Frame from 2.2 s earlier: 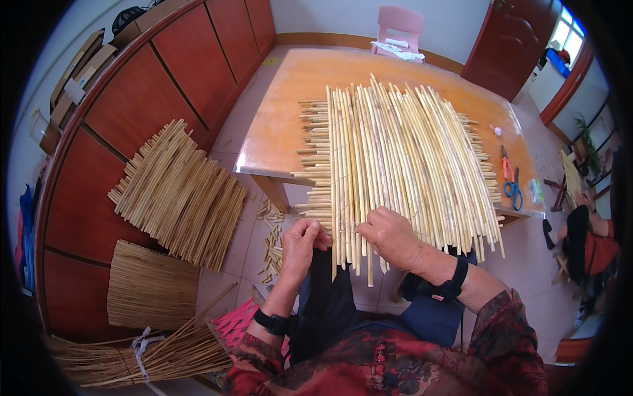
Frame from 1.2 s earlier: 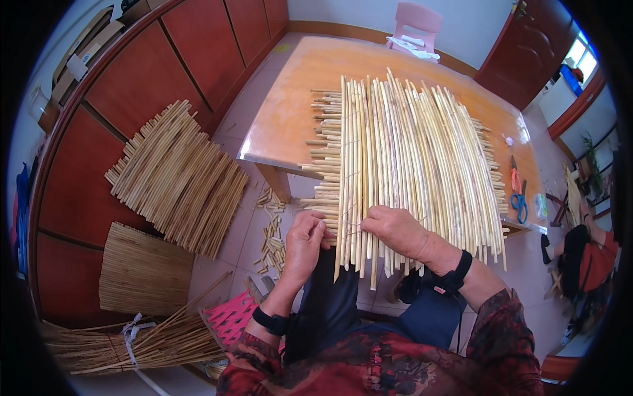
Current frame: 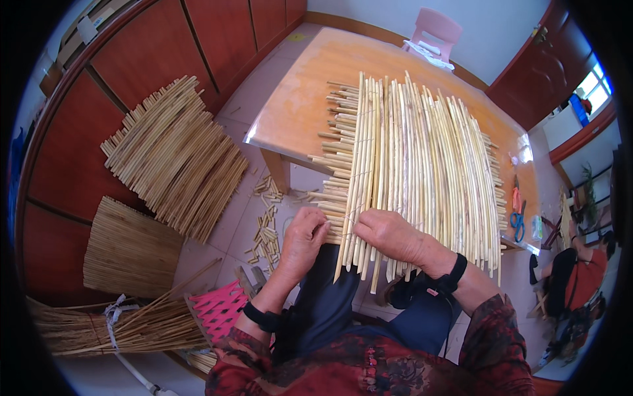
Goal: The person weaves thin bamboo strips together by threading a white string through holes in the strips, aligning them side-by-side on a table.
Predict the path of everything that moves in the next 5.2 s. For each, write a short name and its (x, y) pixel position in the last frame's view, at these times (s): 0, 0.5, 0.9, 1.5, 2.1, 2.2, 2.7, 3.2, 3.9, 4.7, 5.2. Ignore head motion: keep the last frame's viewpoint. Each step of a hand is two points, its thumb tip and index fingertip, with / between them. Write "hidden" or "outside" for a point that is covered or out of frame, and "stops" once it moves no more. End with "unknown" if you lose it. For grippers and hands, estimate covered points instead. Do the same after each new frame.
white string with needle: hidden hidden hidden (429, 277) (420, 287) (424, 288) (437, 288) (555, 254) (354, 231) (369, 226) (360, 214)
left hand: (325, 226)/(323, 225) (324, 221)/(322, 221) (325, 217)/(322, 216) (323, 212)/(322, 212) (338, 215)/(334, 213) (339, 219)/(337, 216) (349, 239)/(353, 223) (360, 224)/(355, 221) (339, 227)/(333, 226) (330, 209)/(334, 221) (334, 212)/(336, 223)
right hand: (368, 235)/(367, 234) (361, 235)/(361, 232) (342, 238)/(342, 235) (466, 306)/(462, 305) (475, 320)/(471, 321) (485, 317)/(481, 319) (513, 312)/(510, 313) (593, 234)/(587, 226) (372, 237)/(373, 233) (403, 226)/(400, 224) (375, 233)/(376, 230)

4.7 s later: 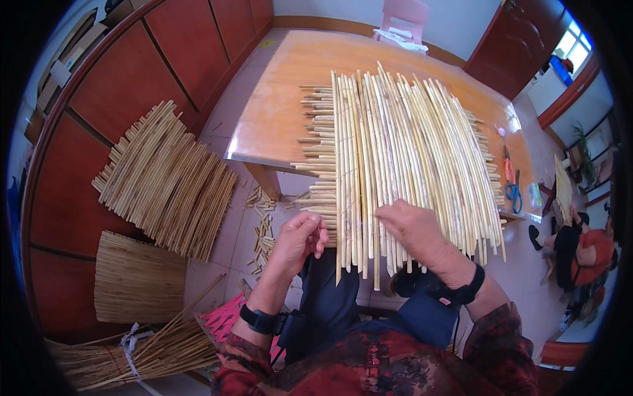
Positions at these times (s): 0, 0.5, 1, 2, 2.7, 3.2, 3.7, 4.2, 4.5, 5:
white string with needle: (360, 224) (349, 214) (346, 213) (367, 218) (386, 231) (402, 243) (415, 270) (421, 274) (432, 286) (446, 298)
right hand: (393, 220)/(390, 218) (367, 230)/(367, 227) (370, 232)/(368, 231) (344, 243)/(345, 239) (319, 255)/(315, 252) (473, 262)/(473, 260) (477, 300)/(476, 299) (506, 313)/(506, 313) (521, 323)/(520, 326) (543, 324)/(540, 318)

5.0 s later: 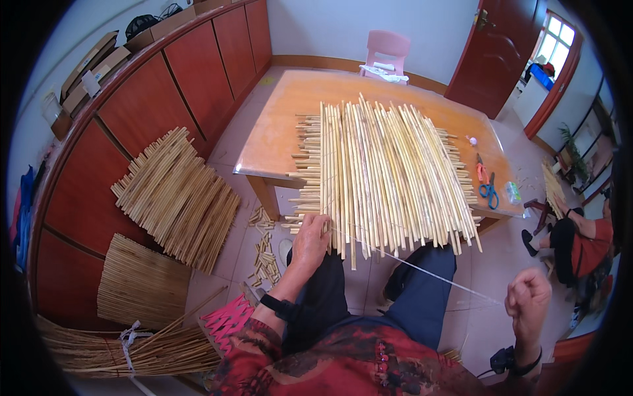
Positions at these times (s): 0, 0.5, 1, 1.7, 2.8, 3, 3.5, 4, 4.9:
woven bamboo strip mat: (384, 176) (384, 176) (384, 176) (393, 171) (417, 47) (366, 43) (340, 160) (352, 158) (342, 170)
white string with needle: (420, 269) (487, 191) (256, 189) hidden hidden hidden hidden hidden hidden
left hand: (326, 233)/(326, 221) (329, 222)/(335, 219) (179, 201)/(172, 195) (337, 246)/(345, 228) (328, 76)/(332, 75) (264, 66)/(273, 70) (293, 221)/(300, 223) (322, 184)/(314, 175) (374, 146)/(361, 130)
right hand: (523, 274)/(520, 272) (548, 150)/(540, 138) (541, 205)/(536, 199) (435, 289)/(427, 287) (407, 132)/(405, 129) (413, 134)/(410, 131) (430, 256)/(429, 251) (438, 264)/(437, 262) (440, 269)/(440, 267)

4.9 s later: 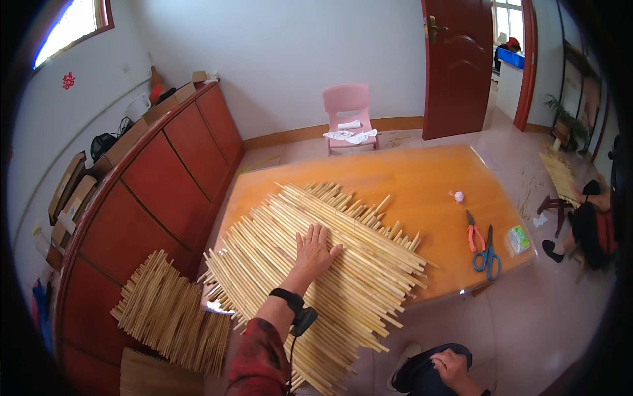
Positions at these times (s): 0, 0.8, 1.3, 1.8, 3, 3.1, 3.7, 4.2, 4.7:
woven bamboo strip mat: (315, 275) (313, 279) (307, 274) (314, 276) (307, 274) (303, 279) (304, 280) (307, 279) (292, 300)
left hand: (338, 248)/(322, 230) (337, 249)/(323, 230) (353, 314)/(336, 284) (275, 302)/(258, 283) (261, 287)/(250, 269) (244, 293)/(234, 278) (255, 365)/(259, 363) (288, 377)/(297, 362) (268, 372)/(285, 360)
right hand: (434, 363)/(434, 362) (427, 360)/(426, 357) (429, 351)/(428, 349) (386, 243)/(386, 241) (337, 267)/(336, 266) (355, 279)/(354, 277) (402, 350)/(398, 348) (391, 319)/(386, 318) (367, 359)/(362, 357)

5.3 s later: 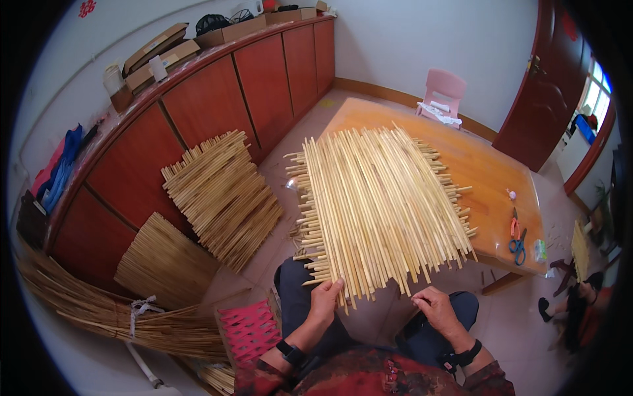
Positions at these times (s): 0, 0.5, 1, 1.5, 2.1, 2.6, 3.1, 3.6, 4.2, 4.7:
woven bamboo strip mat: (376, 206) (378, 203) (375, 204) (378, 202) (375, 205) (385, 185) (407, 191) (415, 190) (425, 191) (406, 190)
left hand: (340, 281)/(346, 285) (342, 280)/(345, 284) (337, 282)/(341, 279) (339, 280)/(343, 275) (335, 271)/(338, 264) (319, 249)/(322, 238) (332, 226)/(336, 221) (361, 226)/(353, 204) (381, 226)/(378, 199) (391, 325)/(394, 319)
right hand: (416, 302)/(416, 299) (361, 284)/(361, 280) (345, 276)/(344, 271) (343, 274)/(342, 270) (420, 275)/(413, 273) (437, 303)/(433, 303) (433, 313)/(429, 312) (432, 320)/(432, 316) (424, 320)/(424, 314) (452, 327)/(452, 324)

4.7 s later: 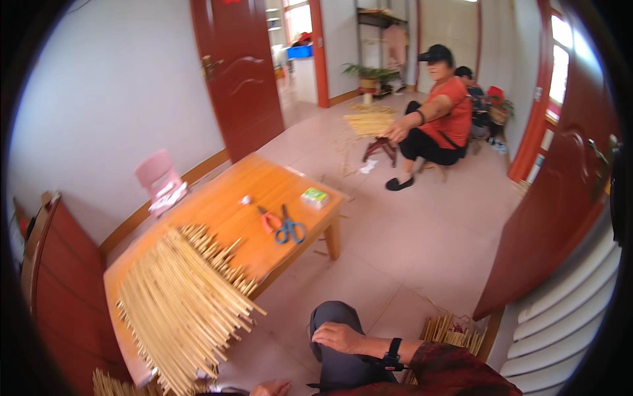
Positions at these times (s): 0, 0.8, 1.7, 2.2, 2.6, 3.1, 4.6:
blue-handled scissors: (289, 228) (293, 221) (417, 162) hidden hidden hidden hidden
left hand: (288, 384)/(286, 378) (283, 362)/(286, 361) (288, 375)/(288, 372) (297, 356)/(299, 353) (292, 368)/(297, 364) (274, 395)/(279, 393) (224, 367)/(229, 359)
right hand: (318, 340)/(314, 339) (289, 234)/(294, 224) (423, 153)/(423, 156) (341, 256)/(336, 254) (301, 361)/(295, 358) (271, 388)/(268, 387) (305, 325)/(305, 323)

